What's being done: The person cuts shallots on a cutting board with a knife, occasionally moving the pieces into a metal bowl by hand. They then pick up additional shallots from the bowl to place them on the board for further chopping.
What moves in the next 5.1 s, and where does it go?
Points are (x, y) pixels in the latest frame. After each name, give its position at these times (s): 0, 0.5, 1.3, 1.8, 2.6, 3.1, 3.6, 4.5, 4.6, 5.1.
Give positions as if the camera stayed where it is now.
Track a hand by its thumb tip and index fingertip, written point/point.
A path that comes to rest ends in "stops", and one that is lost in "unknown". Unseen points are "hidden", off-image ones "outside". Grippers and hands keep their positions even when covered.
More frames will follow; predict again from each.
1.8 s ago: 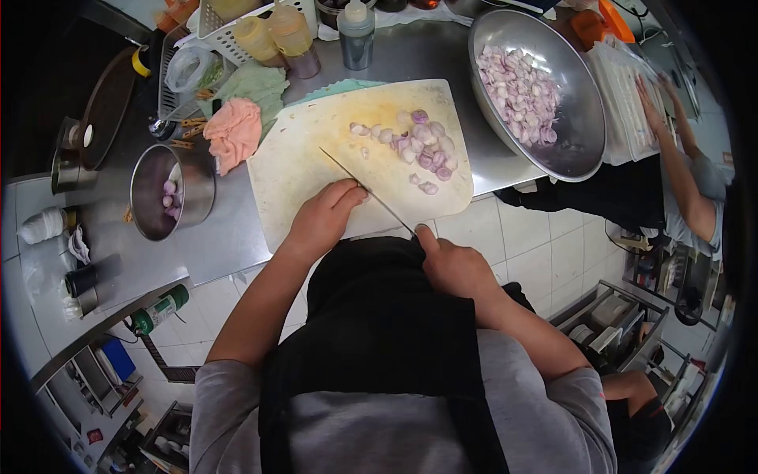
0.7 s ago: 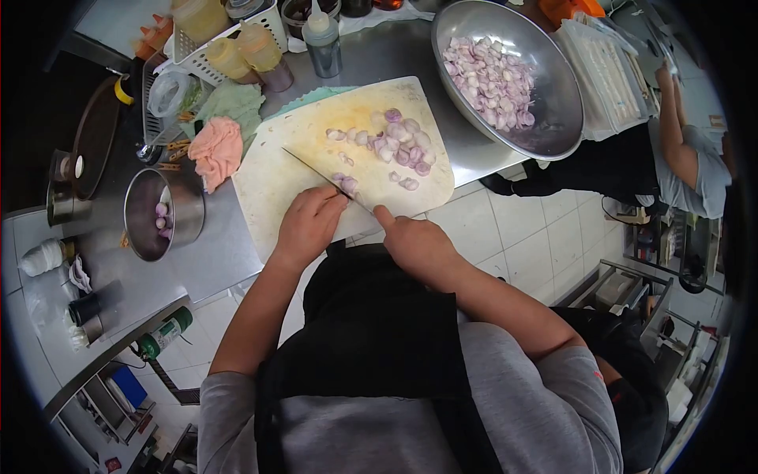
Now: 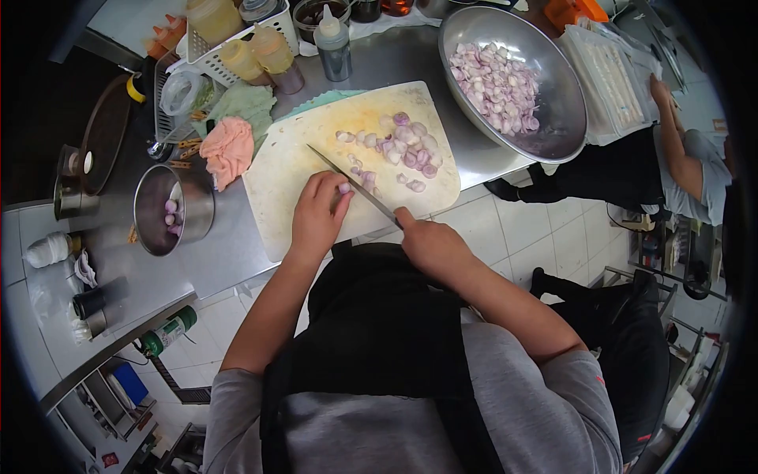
kitchen knife: (362, 192) (379, 188) (343, 195) (353, 206) (331, 191) (341, 202) (344, 206) (352, 175) (374, 168) (380, 192)
peeled shallot: (345, 188) (333, 183) (324, 193) (327, 199) (326, 191) (326, 192) (326, 196) hidden hidden hidden
left hand: (348, 191)/(343, 176) (328, 190)/(321, 171) (332, 195)/(324, 183) (328, 202)/(324, 191) (323, 201)/(325, 194) (318, 200)/(325, 194) (315, 201)/(323, 195) (319, 201)/(323, 196) (319, 201)/(324, 195) (363, 195)/(357, 182)
right hand: (410, 235)/(406, 219) (426, 236)/(424, 217) (392, 235)/(390, 220) (414, 254)/(407, 238) (387, 235)/(381, 220) (401, 246)/(394, 233) (406, 253)/(400, 238) (403, 227)/(398, 208) (416, 221)/(413, 201) (427, 243)/(425, 227)

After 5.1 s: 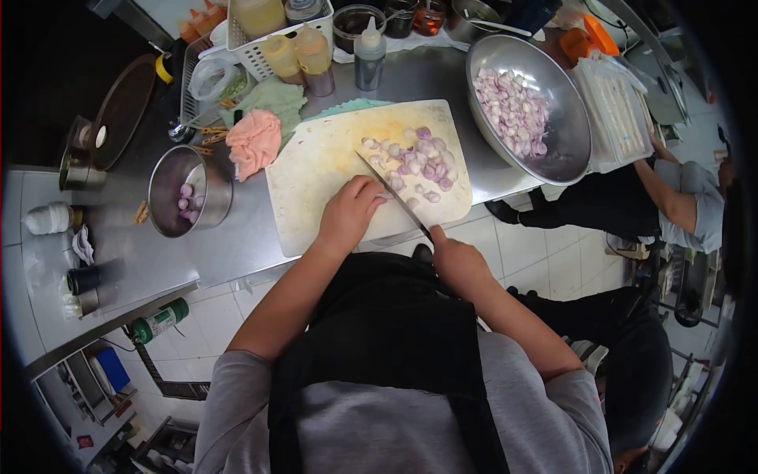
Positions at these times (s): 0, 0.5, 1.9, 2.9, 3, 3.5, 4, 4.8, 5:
kitchen knife: (398, 199) (379, 208) (395, 187) (374, 195) (376, 195) (371, 193) (367, 195) (392, 155) (359, 197)
left hand: (384, 200)/(380, 187) (209, 167)/(203, 159) (352, 188)/(337, 173) (350, 191)/(358, 184) (350, 193)/(358, 187) (346, 192)/(355, 188) (341, 193)/(350, 187) (341, 198)/(344, 188) (327, 203)/(325, 188)
right hand: (439, 250)/(438, 236) (429, 246)/(425, 232) (433, 234)/(431, 211) (414, 248)/(414, 234) (415, 247)/(414, 233) (407, 250)/(411, 239) (395, 248)/(397, 237) (417, 201)/(425, 194) (391, 244)/(399, 239)

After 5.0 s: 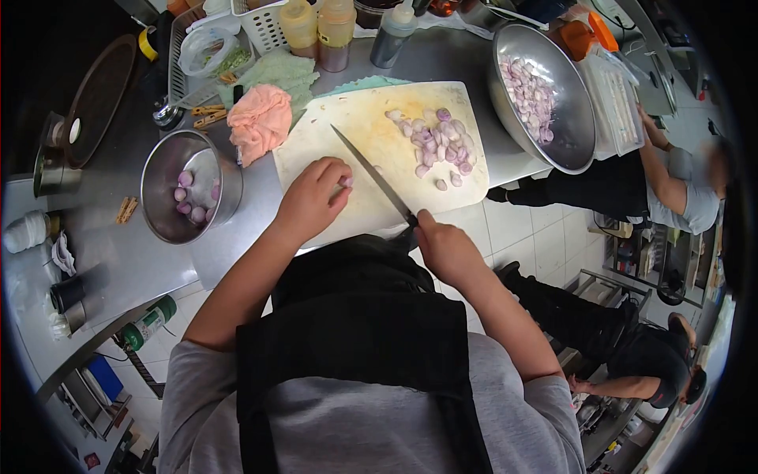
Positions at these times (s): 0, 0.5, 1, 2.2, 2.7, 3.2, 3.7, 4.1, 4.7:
kitchen knife: (381, 181) (386, 174) (390, 178) (383, 167) (379, 158) (376, 154) (399, 143) (393, 173) (392, 174)
peeled shallot: (346, 181) (377, 194) (351, 177) (392, 195) (393, 193) (392, 193) (394, 198) (396, 201) (397, 203)
left hand: (347, 188)/(348, 172) (379, 203)/(378, 188) (332, 164)/(347, 150) (383, 197)/(392, 192) (381, 197)/(391, 193) (380, 197)/(390, 194) (393, 204)/(400, 196) (385, 206)/(394, 199) (382, 207)/(393, 202)
right hand: (418, 230)/(426, 225) (413, 224)/(420, 222) (417, 224)/(424, 220) (414, 227)/(417, 219) (408, 221)/(411, 211) (409, 217)/(409, 205) (426, 194)/(430, 185) (419, 227)/(423, 218) (414, 228)/(418, 218)

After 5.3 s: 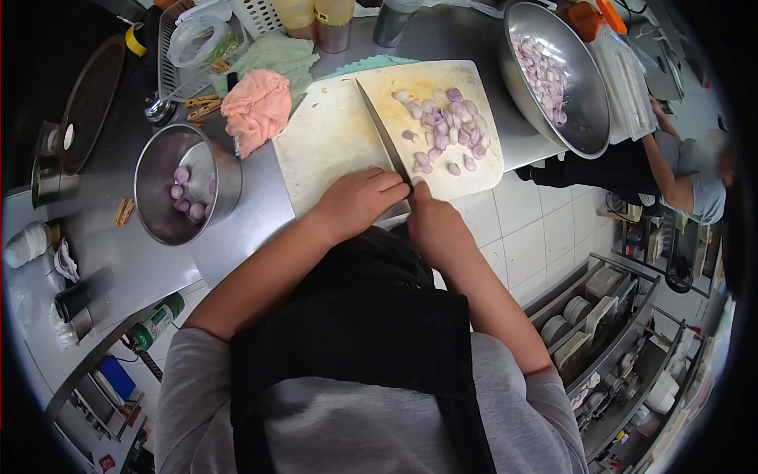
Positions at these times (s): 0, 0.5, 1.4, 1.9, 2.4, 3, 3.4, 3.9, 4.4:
kitchen knife: (391, 148) (399, 156) (392, 134) (379, 170) (382, 163) (407, 195) (416, 150) (399, 167) (408, 180)
peeled shallot: hidden hidden hidden hidden hidden (184, 166) (328, 152) (382, 178) (393, 177)
left hand: (390, 196)/(402, 189) (391, 200)/(402, 191) (392, 198)/(398, 190) (197, 153)/(195, 140) (209, 193)/(211, 177) (193, 166)/(195, 159) (332, 146)/(331, 134) (382, 180)/(383, 167) (391, 182)/(393, 173)
right hand: (413, 208)/(420, 199) (428, 211)/(433, 202) (415, 182)/(422, 172) (422, 214)/(429, 206) (429, 208)/(434, 199) (456, 235)/(460, 229) (445, 209)/(453, 203) (427, 231)/(439, 211) (436, 243)/(451, 237)

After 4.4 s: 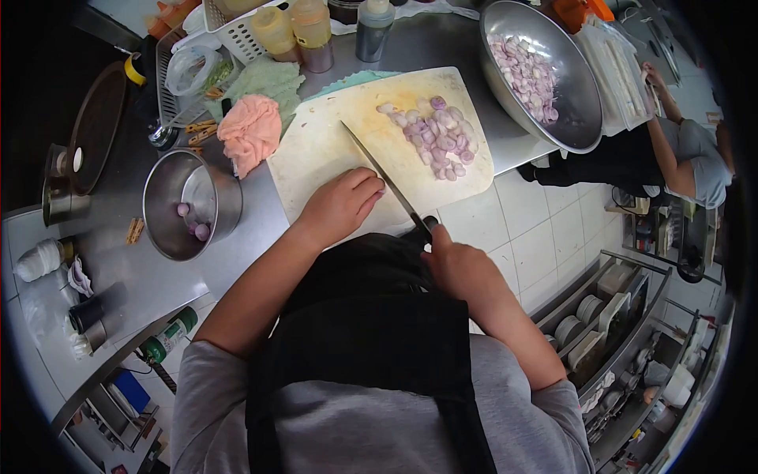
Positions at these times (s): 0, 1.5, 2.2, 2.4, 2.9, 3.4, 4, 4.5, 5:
peeled shallot: hidden hidden hidden hidden hidden hidden (350, 200) (378, 202) (379, 196)
left hand: (379, 194)/(379, 184) (372, 193)/(378, 188) (378, 189)/(383, 181) (376, 186)/(378, 177) (373, 191)/(378, 184) (370, 193)/(376, 183) (354, 193)/(355, 178) (377, 217)/(382, 208) (373, 198)/(379, 187)
right hand: (425, 250)/(440, 243) (412, 256)/(426, 246) (425, 238)/(441, 230) (427, 251)/(444, 244) (416, 261)/(430, 252) (421, 267)/(434, 256) (434, 260)/(448, 252) (423, 257)/(438, 248) (422, 258)/(436, 249)

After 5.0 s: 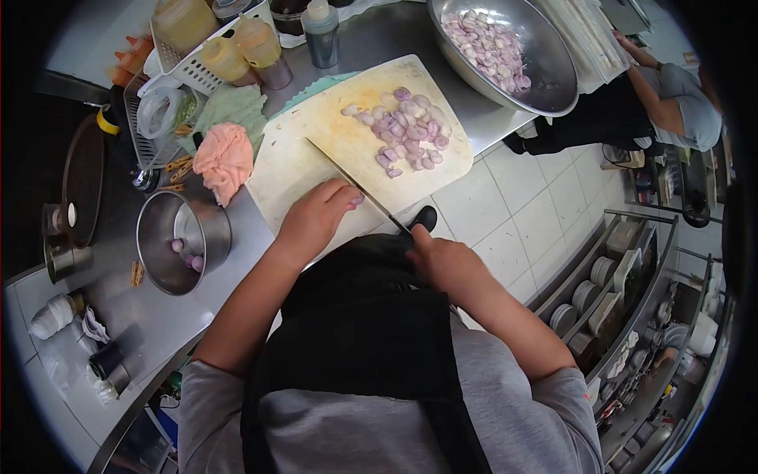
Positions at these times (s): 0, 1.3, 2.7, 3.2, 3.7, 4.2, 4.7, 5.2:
kitchen knife: (368, 196) (362, 194) (376, 199) (363, 190) (361, 194) (363, 197) (350, 182) (344, 169)
right hand: (412, 253)/(424, 241) (405, 253)/(418, 239) (413, 257)/(428, 247) (395, 249)/(409, 237) (395, 259)/(411, 249) (393, 253)/(406, 241) (381, 239)/(393, 225) (376, 218)/(391, 205)

